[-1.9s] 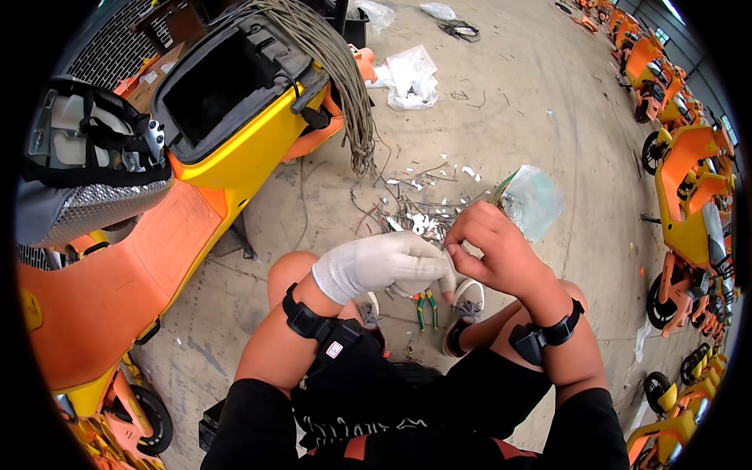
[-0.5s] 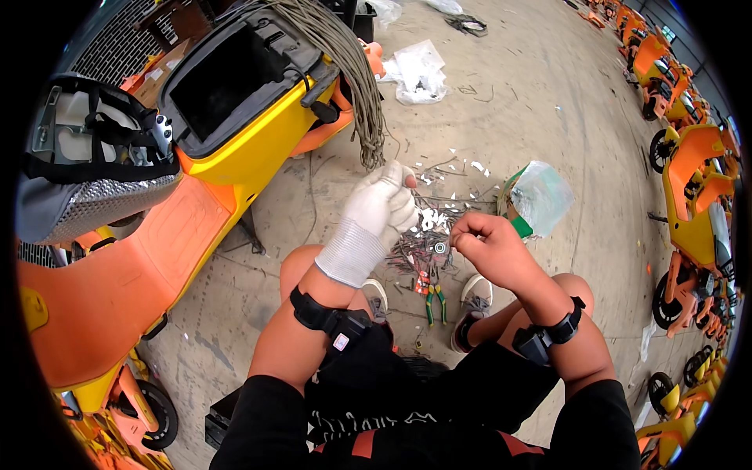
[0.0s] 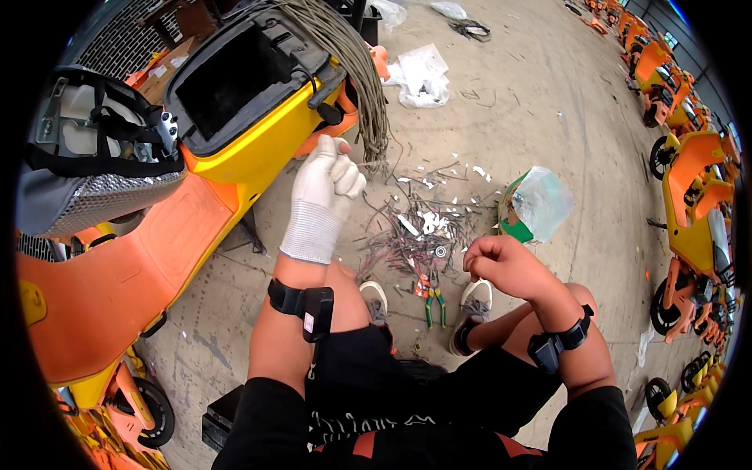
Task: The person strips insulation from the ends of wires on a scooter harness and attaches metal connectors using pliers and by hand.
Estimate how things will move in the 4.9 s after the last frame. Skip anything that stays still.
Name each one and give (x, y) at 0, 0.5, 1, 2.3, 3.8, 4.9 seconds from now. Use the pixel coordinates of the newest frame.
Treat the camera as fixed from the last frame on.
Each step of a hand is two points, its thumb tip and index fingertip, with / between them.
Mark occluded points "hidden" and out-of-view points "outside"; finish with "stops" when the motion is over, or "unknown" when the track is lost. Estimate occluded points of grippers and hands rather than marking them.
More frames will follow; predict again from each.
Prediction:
thin grey wire: (394, 194) (433, 189) (441, 222) (457, 203) (445, 191) (430, 194)
left hand: (329, 135)/(352, 150) (402, 157)/(419, 182) (428, 187)/(443, 215) (448, 204)/(454, 199) (433, 188)/(439, 192) (422, 183)/(426, 192)
right hand: (470, 261)/(466, 268) (475, 216)/(484, 187) (441, 234)/(444, 235) (462, 222)/(462, 231) (462, 206)/(460, 196) (470, 210)/(479, 186)

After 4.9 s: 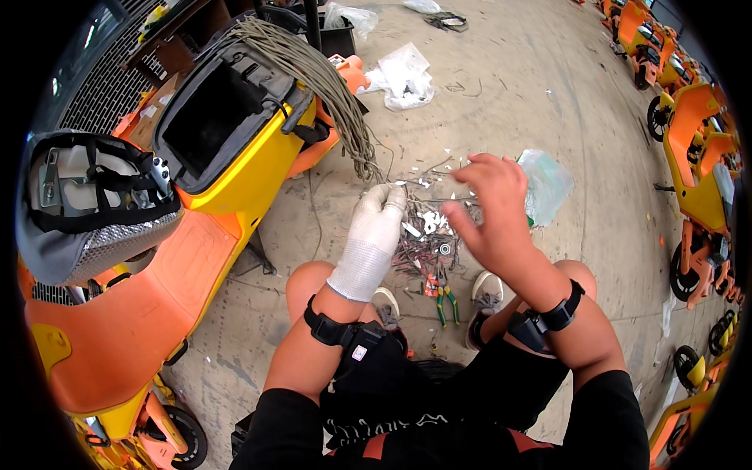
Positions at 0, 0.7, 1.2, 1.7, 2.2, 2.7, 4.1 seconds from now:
thin grey wire: (411, 197) (423, 206) (430, 220) (426, 204) (432, 213) (437, 214) (425, 202)
left hand: (401, 188)/(407, 196) (416, 198)/(421, 207) (427, 205)/(427, 210) (419, 198)/(424, 205) (424, 205)/(427, 209) (432, 212)/(432, 209) (418, 197)/(423, 202)
right hand: (447, 208)/(452, 183) (435, 216)/(435, 212) (436, 221)/(432, 235) (436, 221)/(437, 206) (438, 216)/(431, 232) (443, 215)/(438, 236) (435, 213)/(438, 204)

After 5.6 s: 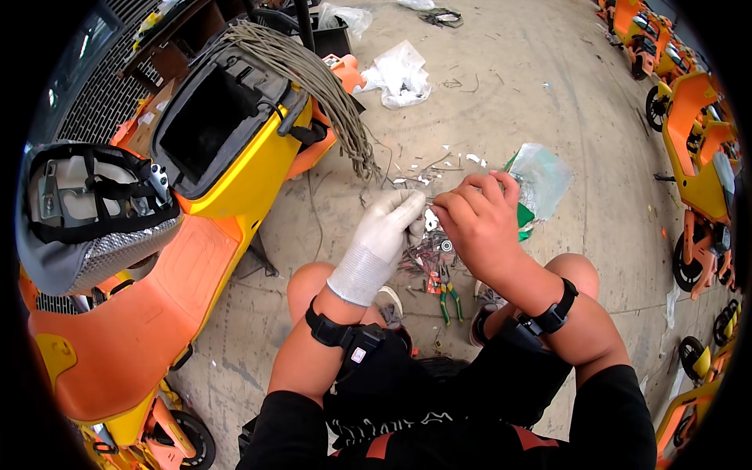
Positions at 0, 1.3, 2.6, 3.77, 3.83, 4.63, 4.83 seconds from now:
thin grey wire: (428, 201) (421, 198) (431, 211) (434, 223) (434, 223) (438, 215) (433, 204)
left hand: (419, 193)/(425, 208) (416, 193)/(419, 194) (424, 202)/(424, 202) (432, 216)/(429, 220) (432, 216)/(427, 220) (433, 209)/(434, 206) (425, 195)/(426, 195)
right hand: (442, 211)/(443, 204) (443, 207)/(446, 194) (437, 212)/(435, 230) (438, 219)/(436, 242) (439, 221)/(439, 242) (443, 209)/(445, 234) (455, 186)/(447, 207)

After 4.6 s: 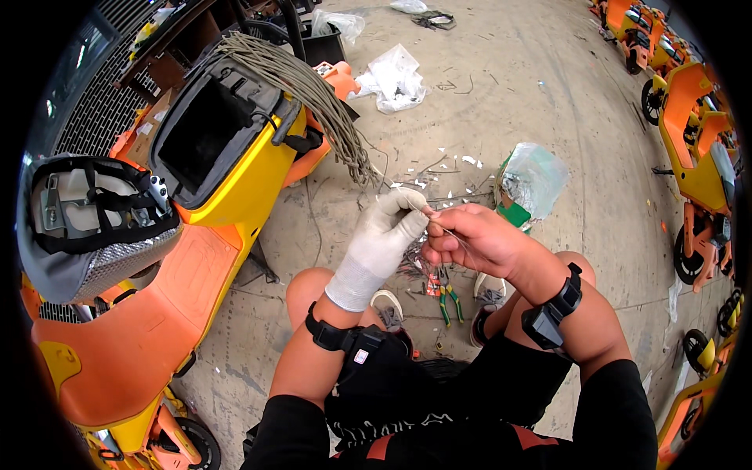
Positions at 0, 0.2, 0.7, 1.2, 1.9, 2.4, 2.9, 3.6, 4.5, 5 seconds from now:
thin grey wire: (430, 219) (426, 208) (422, 203) (423, 217) (420, 206) (425, 216) (413, 205) (423, 217) (422, 202) (426, 206)
left hand: (425, 213)/(426, 210) (417, 199)/(418, 199) (413, 201)/(416, 204) (420, 210)/(419, 211) (413, 202)/(414, 205) (419, 211)/(420, 211) (406, 200)/(406, 201) (420, 211)/(418, 213) (417, 200)/(416, 199) (418, 206)/(419, 204)
right hand: (434, 213)/(437, 237) (446, 189)/(440, 210) (431, 216)/(433, 205) (428, 215)/(425, 235) (427, 225)/(430, 208) (432, 219)/(425, 234) (427, 218)/(434, 202) (432, 218)/(429, 236) (432, 216)/(437, 215) (436, 219)/(438, 214)

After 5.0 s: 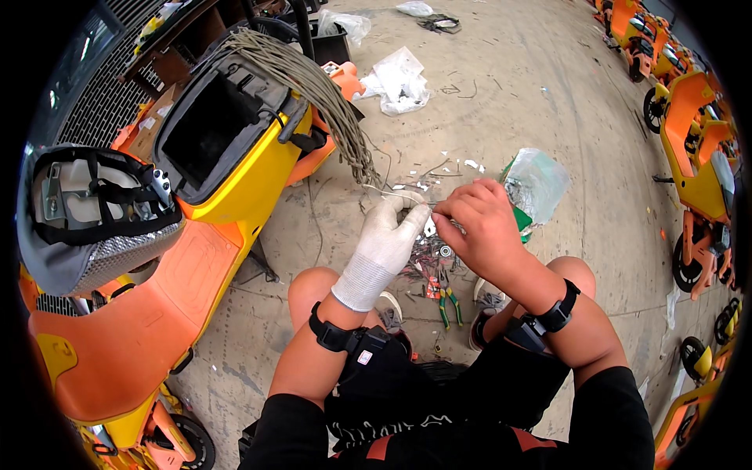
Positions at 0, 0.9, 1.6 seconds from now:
right hand: (440, 220)/(442, 216) (437, 212)/(449, 206) (438, 220)/(438, 240)

